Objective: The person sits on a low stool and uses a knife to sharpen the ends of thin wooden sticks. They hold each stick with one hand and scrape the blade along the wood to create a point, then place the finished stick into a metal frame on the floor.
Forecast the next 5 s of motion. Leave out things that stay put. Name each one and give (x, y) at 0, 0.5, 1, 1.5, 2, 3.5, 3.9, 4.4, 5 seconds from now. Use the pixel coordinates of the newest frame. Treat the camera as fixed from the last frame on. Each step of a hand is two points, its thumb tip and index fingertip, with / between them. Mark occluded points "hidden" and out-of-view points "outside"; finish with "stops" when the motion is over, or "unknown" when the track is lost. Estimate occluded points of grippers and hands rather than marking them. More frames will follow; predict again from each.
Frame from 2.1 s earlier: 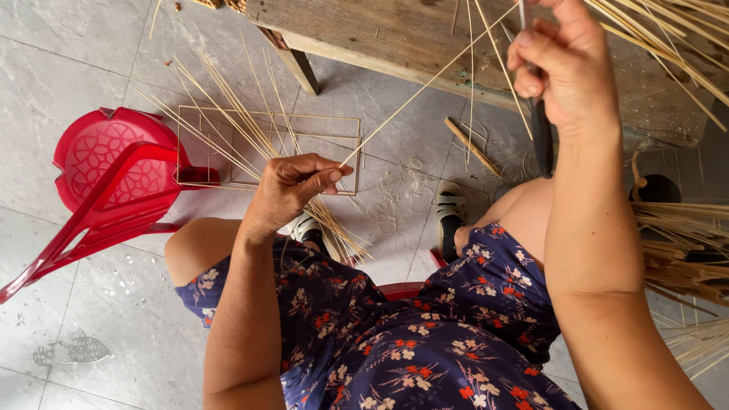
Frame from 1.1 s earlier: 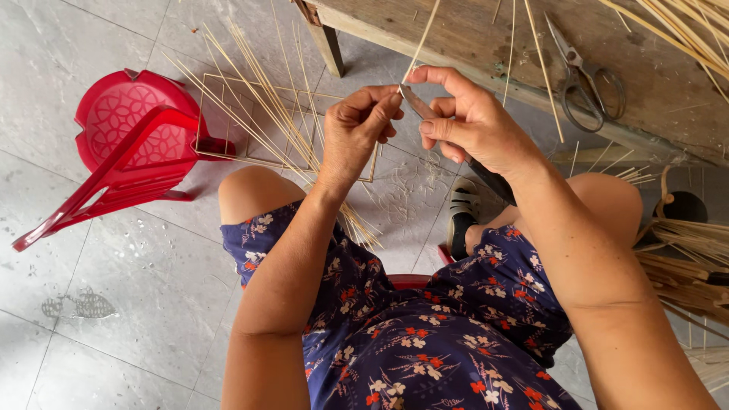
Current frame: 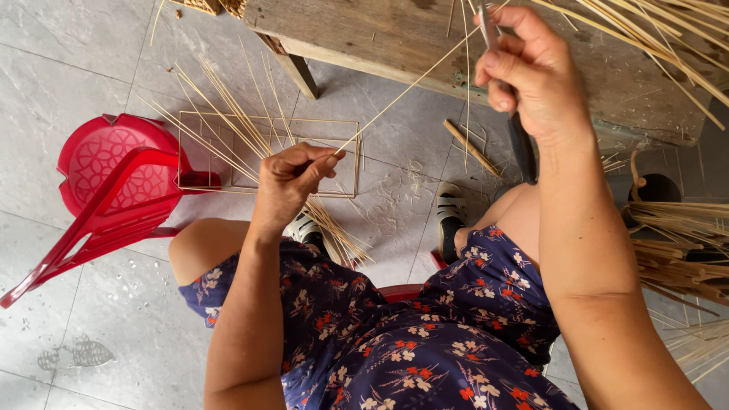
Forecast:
black-handled knife: (508, 100) (568, 88) (421, 188) (443, 127) (460, 120) (552, 92) (571, 89) (598, 86) (416, 155)
thin bamboo stick: (424, 75) (356, 68) (241, 69) (410, 64) (438, 47) (434, 86) (431, 92) (318, 64) (391, 63)
left hand: (332, 159)/(338, 155) (291, 158)/(297, 153) (300, 100)/(297, 84) (361, 116)/(366, 107) (370, 134)/(373, 124) (318, 175)/(319, 169) (300, 183)/(300, 177) (275, 159)/(278, 153) (350, 148)/(357, 145)
right hand: (485, 55)/(482, 21) (571, 1)/outside (393, 169)/(361, 149) (425, 92)/(404, 60) (434, 90)/(413, 54) (533, 45)/(538, 14) (565, 33)/(567, 6) outside (379, 145)/(357, 109)

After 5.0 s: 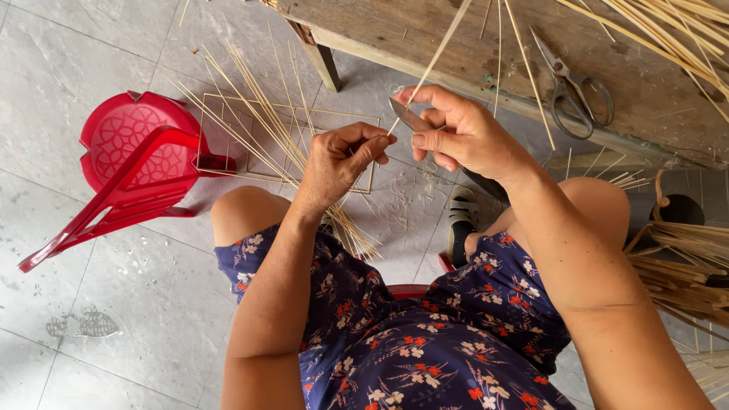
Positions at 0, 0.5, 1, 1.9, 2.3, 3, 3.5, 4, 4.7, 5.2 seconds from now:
black-handled knife: (450, 153) (493, 128) (552, 102) (636, 105) (623, 101) (541, 95) (592, 91) (597, 95) (538, 112) (460, 144)
thin bamboo stick: (436, 57) (456, 73) (463, 81) (483, 93) (292, 45) (257, 102) (303, 105) hidden hidden hidden
thin bamboo stick: (499, 57) (499, 57) (499, 57) (499, 57) (499, 57) (499, 57) (499, 57) (502, 56) (361, 74) (349, 71)
left hand: (384, 139)/(390, 137) (374, 152)/(381, 148) (347, 165)/(352, 159) (328, 172)/(332, 166) (300, 135)/(305, 133) (309, 154)/(311, 156) (317, 160)/(306, 160) (491, 137)/(479, 128) (395, 165)/(404, 161) (386, 154)/(397, 149)
right hand: (414, 139)/(396, 100) (464, 97)/(452, 66) (533, 62)/(532, 32) (655, 30)/(659, 26) (654, 22)/outside (532, 47)/(529, 26) (602, 28)/outside (617, 24)/(606, 7) (515, 56)/(500, 32) (434, 131)/(411, 97)

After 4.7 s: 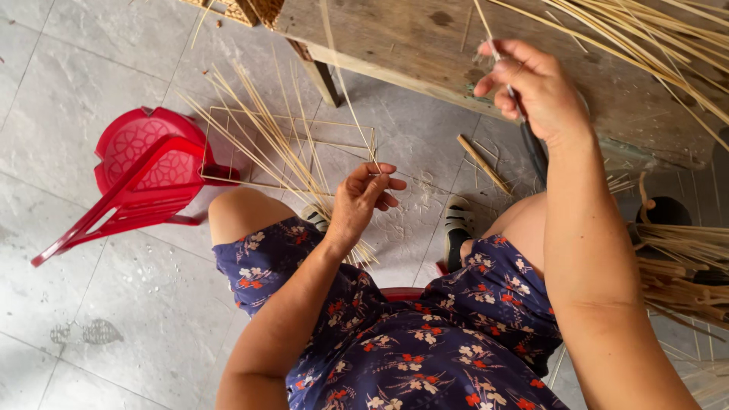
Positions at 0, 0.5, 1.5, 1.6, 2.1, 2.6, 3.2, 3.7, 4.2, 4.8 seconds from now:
black-handled knife: (521, 117) (445, 150) (438, 151) (440, 151) (500, 115) (484, 124) (573, 107) (621, 106) (512, 144) (444, 165)
thin bamboo stick: (344, 85) (342, 80) (416, 88) (418, 88) (436, 100) (442, 88) (457, 95) (468, 104) (393, 81) (434, 83)
left hand: (385, 172)/(395, 168) (375, 162)/(386, 156) (389, 156)/(396, 150) (389, 157)/(396, 151) (358, 178)/(363, 171) (391, 171)/(392, 153) (351, 166)/(355, 164) (334, 173)/(337, 168) (360, 157)/(364, 145) (387, 154)/(393, 143)
right hand: (495, 65)/(481, 42) (420, 138)/(397, 106) (409, 142)/(393, 123) (411, 140)/(396, 121) (473, 88)/(463, 67) (457, 94)/(448, 74) (560, 51)/(558, 30) (642, 35)/(638, 37) (489, 105)/(477, 81) (410, 151)/(396, 124)

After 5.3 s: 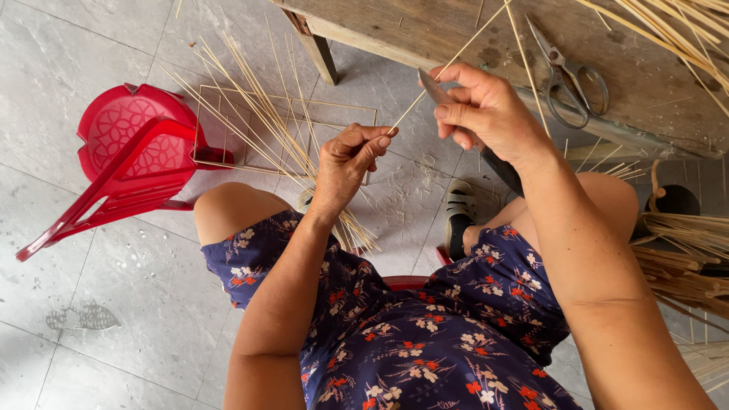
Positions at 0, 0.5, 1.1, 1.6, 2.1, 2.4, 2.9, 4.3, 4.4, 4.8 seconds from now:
black-handled knife: (472, 133) (521, 107) (583, 93) (608, 95) (632, 91) (648, 86) (479, 142) (486, 125) (465, 142) (454, 139)
thin bamboo stick: (450, 64) (467, 65) (483, 72) (468, 81) (470, 82) (446, 71) (266, 58) (430, 61) (430, 61) (437, 64)
left hand: (387, 141)/(392, 131) (376, 149)/(380, 141) (356, 157)/(359, 153) (333, 158)/(333, 159) (317, 162)/(317, 159) (289, 153)/(290, 150) (310, 104)/(307, 93) (376, 123)/(379, 119) (380, 122)/(382, 119) (382, 126)/(381, 123)
right hand: (439, 108)/(429, 81) (496, 71)/(492, 40) (575, 45)/(579, 18) (604, 34)/(610, 9) (640, 21)/(645, 5) (670, 6)/outside (447, 121)/(419, 101) (461, 88)/(446, 53) (438, 110)/(421, 79) (423, 114)/(413, 87)

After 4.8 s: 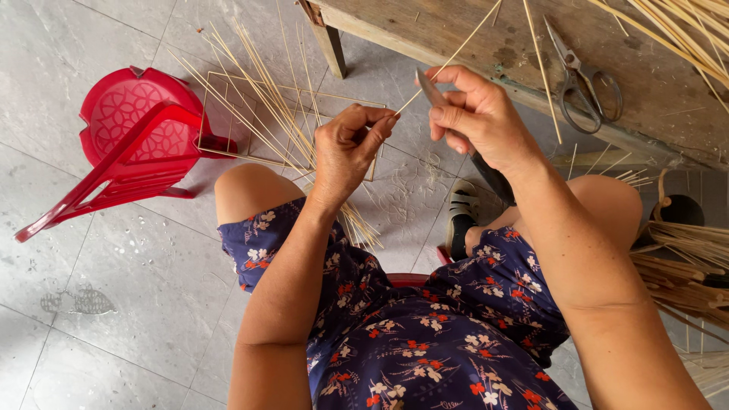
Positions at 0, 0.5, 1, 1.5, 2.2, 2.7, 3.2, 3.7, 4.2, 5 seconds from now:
black-handled knife: (464, 137) (504, 113) (577, 90) (624, 91) (458, 141) (489, 123) (555, 98) (610, 91) (634, 94) (461, 139)
thin bamboo stick: (450, 59) (463, 62) (477, 62) (384, 55) (426, 43) (462, 56) (482, 66) (488, 72) (482, 73) (449, 47)
left hand: (391, 120)/(391, 117) (370, 133)/(372, 126) (344, 138)/(343, 133) (324, 135)/(326, 131) (382, 113)/(393, 110) (393, 127)/(401, 129) (377, 142)/(384, 142) (362, 145)/(368, 145) (355, 144)/(361, 143) (398, 113)/(408, 108)
right hand: (434, 110)/(425, 82) (482, 74)/(479, 44) (574, 33)/(576, 7) (649, 4)/outside (425, 124)/(405, 85) (462, 99)/(449, 63) (535, 61)/(528, 31) (609, 36)/(610, 7) (662, 17)/outside (431, 120)/(411, 84)

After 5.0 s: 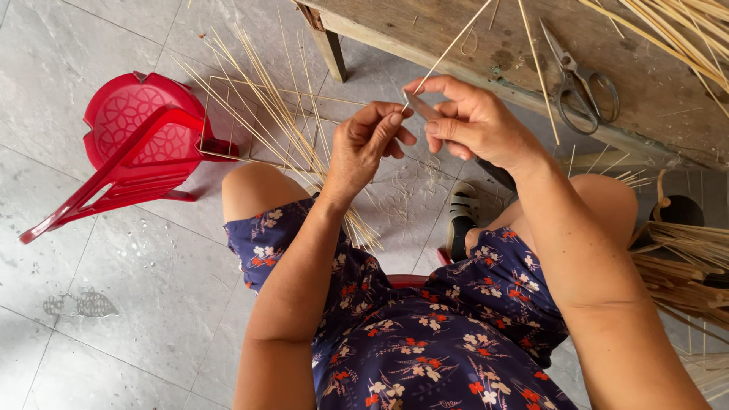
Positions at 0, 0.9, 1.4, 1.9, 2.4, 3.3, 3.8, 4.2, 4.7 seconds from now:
black-handled knife: (459, 142) (463, 138) (501, 115) (555, 93) (632, 87) (455, 149) (470, 139) (471, 135) (515, 111)
thin bamboo stick: (447, 52) (449, 59) (457, 67) (468, 72) (485, 79) (416, 45) (442, 60) (446, 64) (456, 73)
left hand: (397, 116)/(407, 112) (400, 123)/(407, 122) (381, 135)/(387, 137) (358, 150)/(362, 152) (353, 149)/(359, 151) (400, 112)/(405, 106) (401, 124)/(403, 123) (394, 128)/(397, 126) (376, 149)/(377, 146)
right hand: (429, 124)/(409, 89) (431, 121)/(417, 93) (475, 84)/(465, 56) (543, 41)/(537, 21) (680, 9)/(673, 10) (423, 127)/(402, 89) (436, 114)/(421, 80) (438, 107)/(424, 84) (493, 65)/(484, 44)

